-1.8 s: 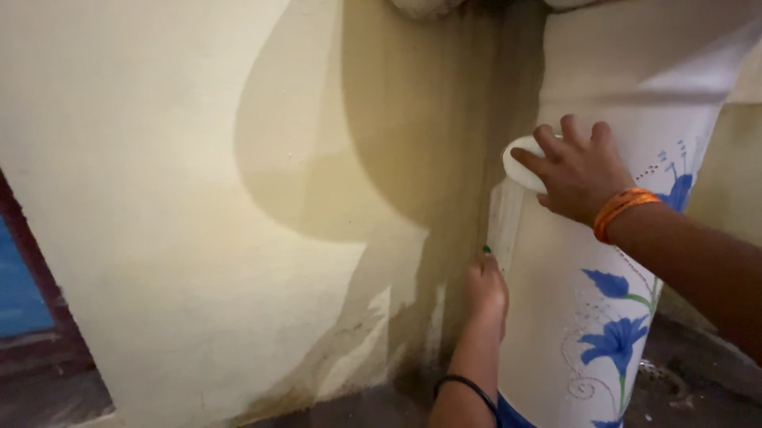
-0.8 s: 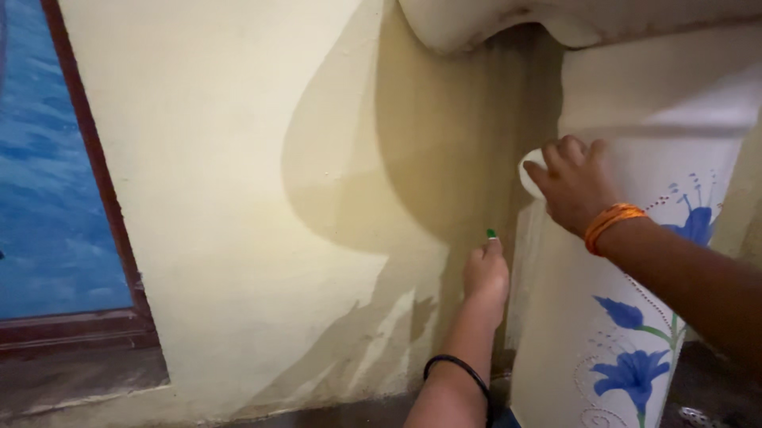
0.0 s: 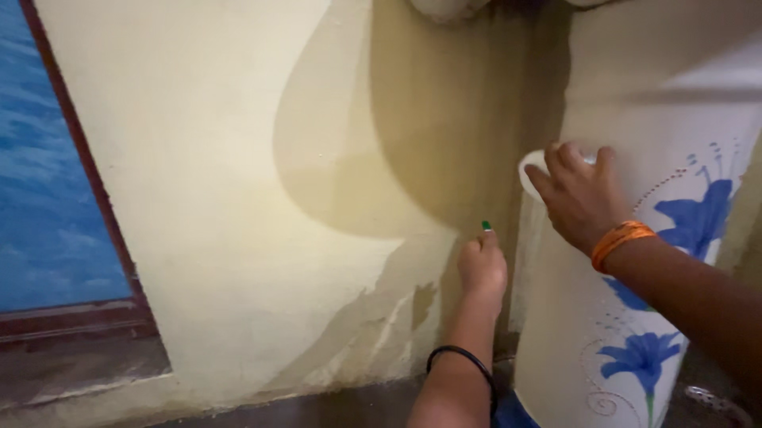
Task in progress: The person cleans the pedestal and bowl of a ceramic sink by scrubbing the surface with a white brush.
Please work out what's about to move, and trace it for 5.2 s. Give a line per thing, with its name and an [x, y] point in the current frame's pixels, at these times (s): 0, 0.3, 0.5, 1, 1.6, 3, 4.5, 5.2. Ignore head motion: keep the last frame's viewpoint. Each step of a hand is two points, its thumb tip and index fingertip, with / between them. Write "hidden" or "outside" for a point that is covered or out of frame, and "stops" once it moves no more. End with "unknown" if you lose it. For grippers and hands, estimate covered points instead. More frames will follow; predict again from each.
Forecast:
white scrub brush: [552, 175] [546, 204] [543, 230] [549, 199] [544, 258] [534, 266] [535, 272] [526, 324]
left hand: [487, 228]/[498, 254] [502, 231]/[510, 252] [505, 236]/[510, 258] [497, 256]/[502, 276] [500, 267]/[504, 286] [482, 298]/[483, 316] [485, 292]/[487, 301] [482, 294]/[487, 316]
right hand: [560, 195]/[539, 167] [549, 222]/[532, 195] [546, 244]/[537, 226] [552, 217]/[537, 197] [547, 277]/[526, 246] [539, 282]/[533, 270] [537, 291]/[525, 271] [525, 341]/[522, 322]

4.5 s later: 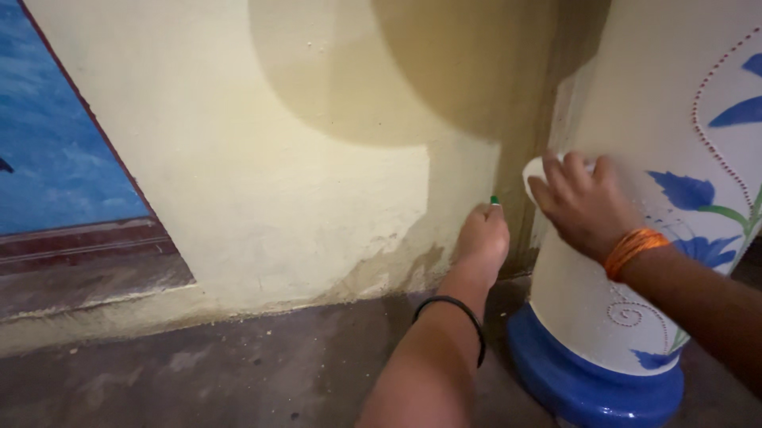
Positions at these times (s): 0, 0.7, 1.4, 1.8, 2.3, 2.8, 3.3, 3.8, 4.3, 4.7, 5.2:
white scrub brush: [555, 177] [539, 237] [532, 228] [528, 230] [521, 252] [514, 295] [520, 327] [502, 309] [492, 321] [509, 361] [494, 336]
left hand: [495, 203]/[498, 214] [492, 206]/[497, 230] [482, 217]/[488, 241] [481, 227]/[481, 246] [478, 233]/[478, 254] [471, 261]/[471, 278] [456, 281]/[465, 297] [462, 299]/[470, 314] [463, 314]/[470, 318] [466, 322]/[469, 327] [467, 322]/[475, 334]
right hand: [555, 199]/[543, 177] [536, 254]/[535, 235] [534, 245]/[533, 226] [532, 246]/[518, 225] [524, 271]/[521, 254] [518, 309]/[511, 292] [526, 346]/[512, 327] [503, 336]/[493, 308] [491, 342]/[479, 304] [515, 379]/[491, 346] [499, 358]/[482, 324]

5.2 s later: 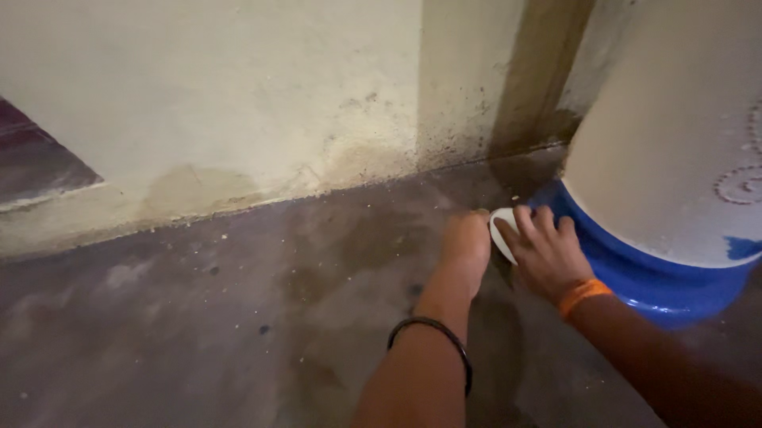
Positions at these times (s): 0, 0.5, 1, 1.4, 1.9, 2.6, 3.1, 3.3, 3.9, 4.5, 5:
white scrub brush: [516, 232] [525, 245] [594, 308] [603, 310] [593, 312] [632, 328] [579, 250] [613, 272] [697, 313] [607, 290] [690, 336]
left hand: [481, 216]/[489, 230] [495, 221]/[494, 239] [521, 238]/[513, 254] [525, 258]/[527, 269] [530, 259]/[537, 278] [573, 269]/[586, 287] [542, 260]/[553, 267] [550, 258]/[563, 268] [562, 267]/[546, 264] [566, 275]/[561, 272] [568, 285]/[579, 299]
right hand: [520, 259]/[499, 218] [509, 281]/[504, 236] [588, 347]/[554, 288] [611, 344]/[568, 285] [599, 350]/[551, 296] [647, 359]/[593, 305] [571, 282]/[551, 239] [608, 309]/[566, 257] [715, 340]/[665, 282] [599, 332]/[573, 285] [715, 360]/[687, 306]

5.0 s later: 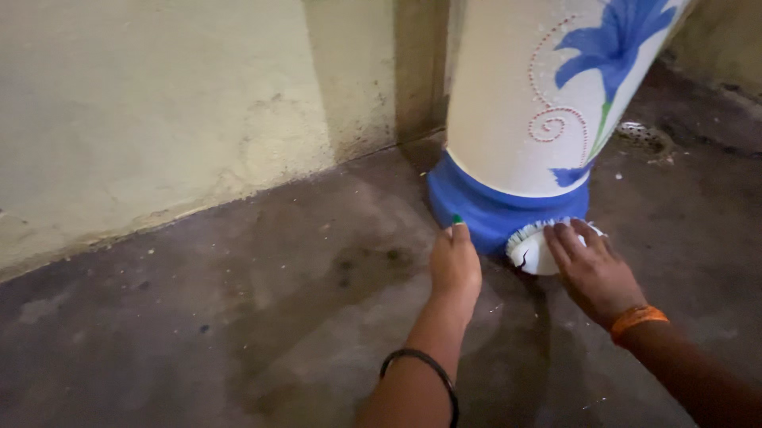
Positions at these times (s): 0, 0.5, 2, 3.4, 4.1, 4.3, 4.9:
white scrub brush: [551, 247] [537, 259] [566, 260] [595, 236] [582, 242] [583, 237] [598, 217]
left hand: [457, 224]/[472, 237] [466, 223]/[476, 231] [500, 225]/[509, 232] [530, 210]/[534, 222] [536, 193]/[539, 214] [539, 194]/[540, 209] [536, 189]/[537, 208]
right hand: [570, 261]/[545, 225] [547, 275]/[515, 239] [559, 264]/[578, 231] [598, 223]/[622, 211] [555, 251]/[611, 234] [557, 243]/[609, 226] [596, 206]/[608, 192]

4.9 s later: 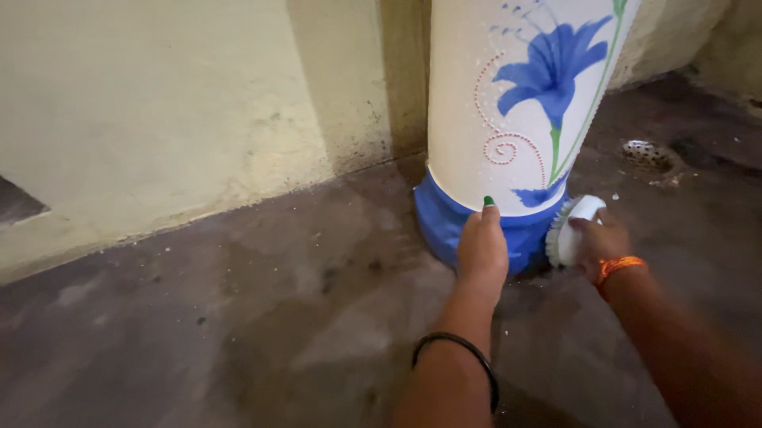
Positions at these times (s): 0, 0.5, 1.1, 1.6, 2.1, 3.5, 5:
white scrub brush: [575, 231] [549, 227] [574, 210] [573, 212] [577, 220] [562, 250] [595, 198]
left hand: [487, 199]/[497, 218] [493, 190]/[497, 208] [492, 195]/[501, 217] [484, 186]/[489, 206] [516, 186]/[518, 209] [503, 217]/[474, 209] [578, 201]/[558, 196]
right hand: [570, 220]/[589, 207] [518, 232]/[582, 226] [579, 190]/[594, 179] [576, 200]/[609, 191] [571, 217]/[614, 202] [552, 252]/[596, 231] [598, 196]/[602, 192]

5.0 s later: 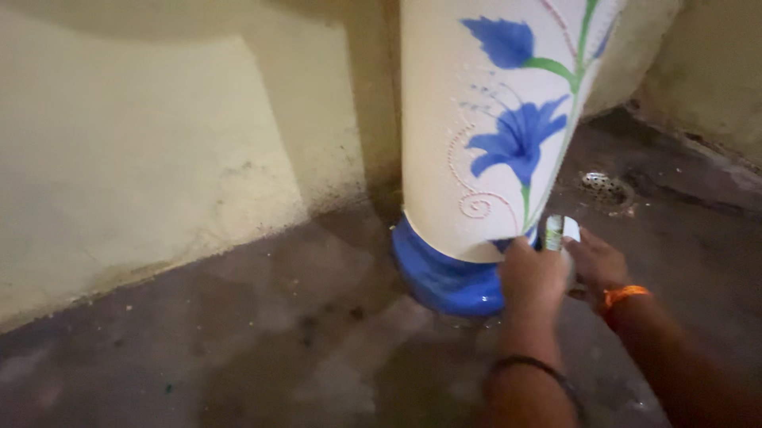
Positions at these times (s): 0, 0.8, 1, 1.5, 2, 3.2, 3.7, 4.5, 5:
white scrub brush: [563, 239] [546, 219] [540, 218] [528, 194] [519, 197] [519, 214] [503, 216] [510, 227] [513, 216]
left hand: [548, 251]/[528, 242] [540, 246]/[528, 234] [542, 247]/[530, 232] [528, 271]/[525, 249] [565, 254]/[555, 223] [531, 175]/[524, 157] [535, 181]/[527, 159] [543, 190]/[537, 165] [554, 184]/[553, 150]
right hand: [566, 239]/[569, 231] [547, 222]/[557, 206] [541, 218]/[546, 211] [521, 192]/[517, 173] [518, 197]/[520, 181] [514, 221]/[524, 199] [496, 206]/[493, 187] [506, 221]/[504, 203] [502, 200]/[496, 195]

